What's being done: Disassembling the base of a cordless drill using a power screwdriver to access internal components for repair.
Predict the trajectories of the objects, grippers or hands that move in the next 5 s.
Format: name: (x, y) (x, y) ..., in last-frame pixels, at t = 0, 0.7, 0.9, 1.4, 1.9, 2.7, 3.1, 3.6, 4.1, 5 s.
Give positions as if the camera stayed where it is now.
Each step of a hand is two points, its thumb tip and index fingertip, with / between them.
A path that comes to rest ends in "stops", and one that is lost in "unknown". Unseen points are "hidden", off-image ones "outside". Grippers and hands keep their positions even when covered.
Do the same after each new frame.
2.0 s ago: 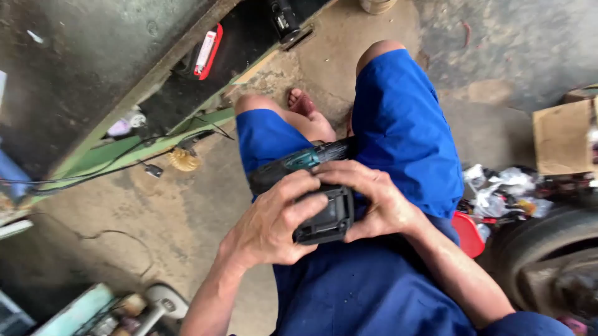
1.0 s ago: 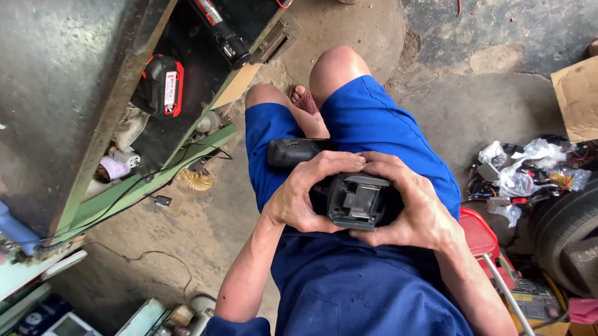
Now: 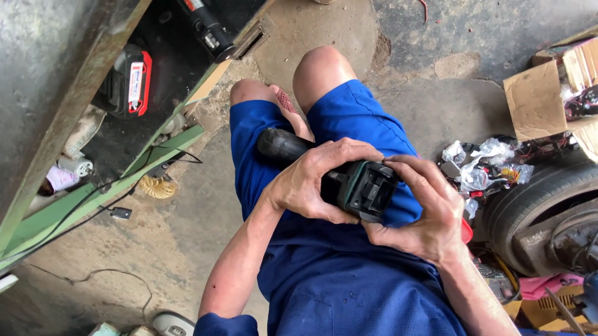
teal and black cordless drill: (294, 150) (306, 145) (309, 142) (317, 142) (337, 148) (340, 159) (311, 166) (300, 168) (304, 165) (237, 200)
black battery mount plate: (372, 190) (379, 191) (378, 191) (379, 197) (385, 201) (319, 209) (236, 237) (227, 249) (240, 241) (265, 255)
left hand: (358, 219)/(379, 157) (364, 226)/(387, 157) (367, 224)/(386, 156) (366, 229)/(384, 164) (369, 233)/(388, 170) (329, 253)/(288, 179) (258, 284)/(197, 211) (234, 290)/(173, 229) (249, 281)/(185, 227) (280, 299)/(225, 251)
right hand: (367, 212)/(389, 164) (369, 223)/(399, 168) (369, 222)/(399, 167) (381, 219)/(395, 173) (386, 218)/(401, 173) (342, 241)/(345, 150) (287, 267)/(263, 177) (282, 272)/(249, 184) (288, 271)/(254, 180) (319, 243)/(319, 175)

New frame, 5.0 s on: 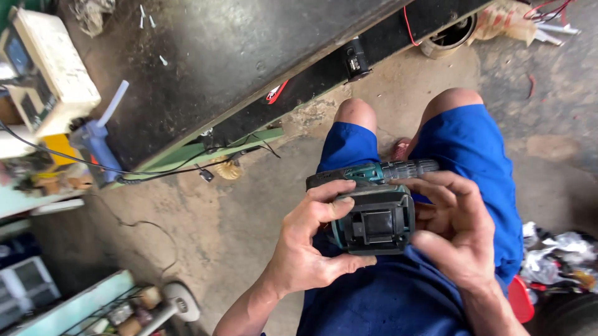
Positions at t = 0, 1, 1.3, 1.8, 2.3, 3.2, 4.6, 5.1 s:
teal and black cordless drill: (360, 177) (361, 180) (370, 169) (379, 170) (379, 167) (375, 169) (361, 171) (357, 171)
black battery mount plate: (376, 222) (366, 236) (369, 223) (374, 226) (375, 222) (365, 234) stops
left hand: (373, 262)/(350, 207) (357, 248)/(351, 228) (354, 222)/(353, 202) (358, 224)/(366, 202) (353, 221)/(362, 201) (360, 228)/(367, 199) (352, 230)/(367, 194) (346, 226)/(369, 188)
right hand: (409, 236)/(428, 182) (409, 239)/(407, 227) (419, 228)/(412, 201) (394, 196)/(378, 192) (408, 217)/(387, 193) (401, 226)/(399, 224) (399, 231)/(396, 233) (405, 231)/(401, 234)

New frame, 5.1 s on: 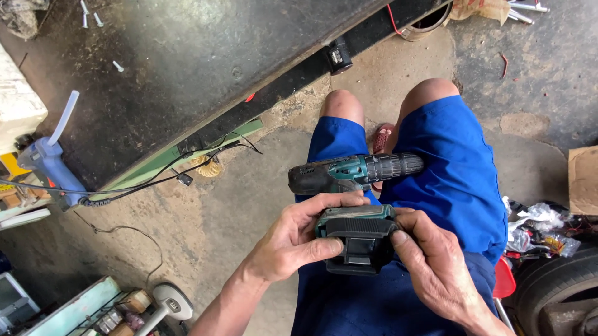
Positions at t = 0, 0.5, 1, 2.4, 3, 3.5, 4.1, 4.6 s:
teal and black cordless drill: (346, 177) (342, 176) (350, 146) (329, 164) (332, 165) (331, 171) (328, 172) (336, 173)
black battery mount plate: (357, 245) (357, 235) (358, 175) (348, 202) (350, 218) (342, 238) stops
left hand: (341, 245)/(361, 198) (340, 233)/(357, 191) (317, 155)/(344, 122) (320, 180)/(350, 149) (324, 200)/(350, 180) (325, 233)/(343, 202) (312, 223)/(337, 211) (315, 222)/(342, 200)
right hand: (397, 233)/(392, 235) (354, 265)/(386, 205) (354, 211)/(375, 138) (355, 236)/(372, 171) (358, 245)/(373, 193) (351, 264)/(365, 228) (398, 287)/(370, 274) (354, 267)/(368, 217)

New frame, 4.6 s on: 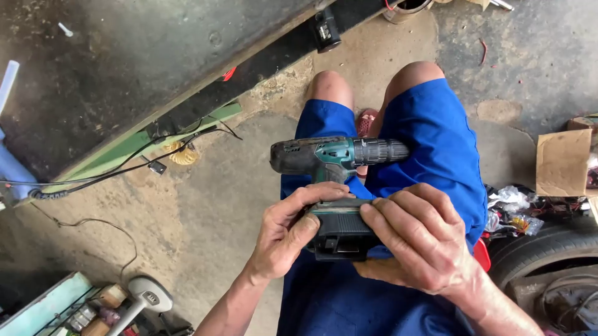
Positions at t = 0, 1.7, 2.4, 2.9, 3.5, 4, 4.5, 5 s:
teal and black cordless drill: (333, 163) (337, 172) (343, 170) (306, 178) (321, 175) (357, 174) (353, 178) (344, 180)
black battery mount plate: (344, 235) (279, 235) (258, 175) (240, 196) (249, 188) (279, 183) stops
black and yellow power screwdriver: (325, 31) (325, 31) (325, 31) (422, 103) (507, 168) (478, 206) (422, 280) (404, 286)
left hand: (313, 218)/(340, 193) (269, 224)/(280, 200) (257, 173)/(250, 151) (233, 196)/(236, 160) (259, 182)/(260, 154) (289, 179)/(293, 149) (293, 183)/(300, 155) (287, 184)/(294, 158)
right hand: (353, 264)/(367, 209) (411, 205)/(394, 162) (355, 206)/(396, 201) (314, 29)/(333, 18) (505, 102)/(516, 73) unknown

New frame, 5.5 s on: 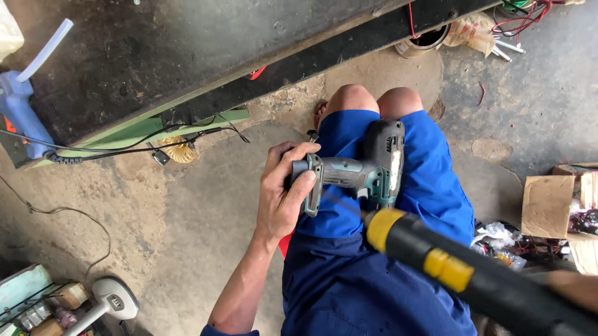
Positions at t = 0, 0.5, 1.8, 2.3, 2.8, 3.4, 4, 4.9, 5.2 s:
teal and black cordless drill: (369, 175) (369, 162) (378, 148) (378, 147) (356, 166) (349, 142) (386, 147) (409, 148) (428, 152)
black battery mount plate: (299, 174) (300, 169) (302, 164) (297, 163) (288, 171) (349, 192) (401, 207) stops
black and yellow power screwdriver: (472, 278) (459, 236) hidden hidden hidden (377, 51) stops
left hand: (310, 171)/(315, 145) (310, 168)/(319, 146) (312, 163)/(321, 143) (305, 163)/(314, 143) (296, 168)/(307, 140) (349, 252)/(337, 149) (386, 233)/(394, 171) (421, 238)/(426, 194) (418, 231)/(415, 189)
right hand: (479, 303)/(482, 229) (483, 289)/(495, 217) unknown

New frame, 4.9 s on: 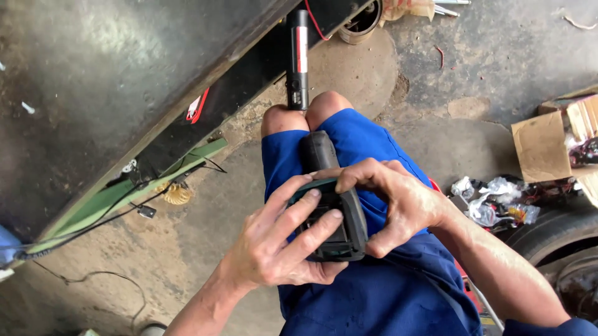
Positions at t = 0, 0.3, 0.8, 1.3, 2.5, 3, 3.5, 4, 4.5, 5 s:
teal and black cordless drill: (322, 166) (339, 166) (335, 177) (329, 165) (325, 165) (329, 167) (334, 167) (338, 156) (327, 193) (309, 217)
black battery mount plate: (329, 226) (323, 226) (305, 235) (295, 232) (288, 231) (304, 232) (338, 228) (343, 228) (345, 256) (339, 269)
left hand: (348, 255)/(336, 214) (344, 249)/(325, 211) (325, 261)/(311, 229) (314, 255)/(314, 232) (307, 271)/(309, 235) (321, 262)/(329, 240) (367, 262)/(370, 236) (358, 284)/(347, 189) (347, 275)/(319, 219) (343, 278)/(312, 249)
right hand: (361, 250)/(347, 189) (353, 257)/(329, 191) (347, 253)/(313, 206) (336, 252)/(303, 203) (305, 269)/(279, 196) (327, 269)/(295, 200) (361, 266)/(326, 198) (379, 250)/(341, 185) (375, 266)/(356, 225) (372, 273)/(348, 231)

